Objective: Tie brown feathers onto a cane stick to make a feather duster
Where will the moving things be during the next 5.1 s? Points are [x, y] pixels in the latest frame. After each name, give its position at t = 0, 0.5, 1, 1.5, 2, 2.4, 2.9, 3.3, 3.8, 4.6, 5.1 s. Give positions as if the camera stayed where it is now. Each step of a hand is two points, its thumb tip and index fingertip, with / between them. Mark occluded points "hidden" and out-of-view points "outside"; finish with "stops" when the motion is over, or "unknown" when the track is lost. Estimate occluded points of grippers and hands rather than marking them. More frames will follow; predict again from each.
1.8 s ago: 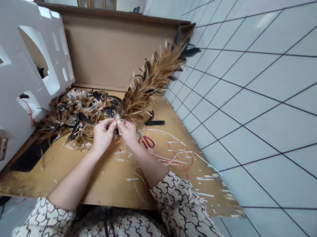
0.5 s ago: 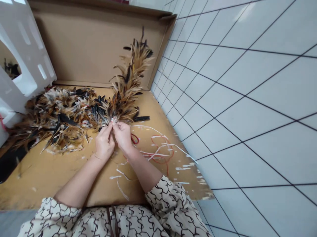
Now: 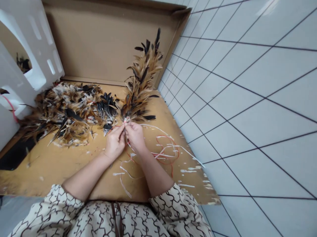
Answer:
brown feather duster on a cane stick: [140, 88] [137, 94] [136, 93] [134, 93] [130, 93] [130, 94] [134, 96] [133, 95] [136, 93] [140, 100] [144, 97]
red binding string: [125, 123] [127, 126] [112, 127] [111, 141] [116, 144] [117, 144] [119, 145] [117, 145] [117, 145] hidden hidden
left hand: [123, 131]/[129, 124] [124, 132]/[128, 125] [104, 121]/[106, 121] [105, 118]/[111, 120] [116, 124]/[119, 122] [117, 124]/[111, 119] [120, 126]/[118, 127] [119, 127]/[116, 128] [122, 126]/[116, 125] [120, 127]/[118, 128] [121, 127]/[119, 128]

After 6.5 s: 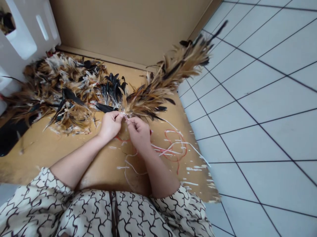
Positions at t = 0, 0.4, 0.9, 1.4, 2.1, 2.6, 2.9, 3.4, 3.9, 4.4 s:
brown feather duster on a cane stick: [158, 84] [166, 101] [167, 115] [169, 115] [164, 84] [173, 75] [173, 79] [168, 97] [174, 78] [164, 82]
red binding string: [122, 140] [127, 142] [133, 137] [132, 144] [103, 88] [99, 107] [100, 107] [100, 109] [110, 112] [113, 112]
left hand: [122, 114]/[124, 120] [123, 121]/[124, 121] [129, 126]/[129, 124] [130, 126]/[132, 121] [119, 112]/[123, 111] [125, 114]/[127, 114] [122, 114]/[126, 115] [123, 117]/[126, 113] [130, 118]/[131, 116] [126, 119]/[128, 123]
right hand: [127, 121]/[126, 125] [130, 119]/[129, 123] [131, 117]/[130, 116] [133, 119]/[129, 115] [130, 122]/[123, 121] [124, 114]/[123, 121] [124, 116]/[122, 119] [124, 115]/[124, 122] [130, 113]/[130, 121] [128, 116]/[127, 124]

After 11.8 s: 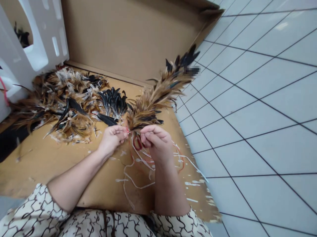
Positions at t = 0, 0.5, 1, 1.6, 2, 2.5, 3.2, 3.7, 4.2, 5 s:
brown feather duster on a cane stick: [155, 99] [156, 95] [148, 92] [145, 92] [151, 98] [150, 94] [155, 96] [162, 90] [159, 88] [159, 87]
red binding string: [131, 132] [128, 132] [125, 129] [125, 141] [125, 143] [121, 151] [123, 156] [129, 154] [127, 158] [127, 164]
left hand: [130, 134]/[128, 131] [131, 133]/[127, 130] [127, 129]/[123, 127] [127, 129]/[123, 127] [130, 133]/[126, 131] [127, 132]/[125, 129] [126, 133]/[128, 130] [130, 135]/[135, 130] [132, 131]/[130, 131] [133, 131]/[130, 131]
right hand: [143, 130]/[142, 130] [129, 129]/[134, 132] [126, 129]/[129, 133] [132, 131]/[133, 129] [128, 131]/[128, 137] [128, 131]/[125, 134] [126, 132]/[126, 136] [129, 130]/[129, 137] [129, 130]/[134, 140] [128, 131]/[131, 140]

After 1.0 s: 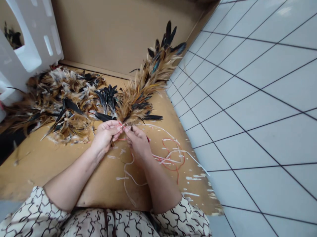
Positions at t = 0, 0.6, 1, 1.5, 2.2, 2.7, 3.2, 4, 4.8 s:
brown feather duster on a cane stick: [144, 88] [141, 88] [148, 94] [146, 90] [152, 91] [158, 85] [155, 82] [154, 82] [154, 86]
red binding string: [122, 126] [123, 139] [123, 141] [120, 149] [121, 154] [127, 152] [125, 157] [125, 162] [127, 161]
left hand: [125, 127]/[121, 125] [124, 127]/[120, 124] [128, 131]/[124, 129] [125, 129]/[122, 127] [124, 131]/[126, 128] [127, 132]/[132, 127] [130, 128]/[128, 129] [130, 129]/[127, 129] [134, 130]/[128, 130]
right hand: [124, 127]/[127, 131] [130, 128]/[130, 126] [126, 129]/[126, 135] [126, 129]/[123, 132] [123, 130]/[124, 134] [126, 128]/[127, 135] [126, 128]/[132, 138] [125, 128]/[129, 138] [127, 128]/[128, 137]

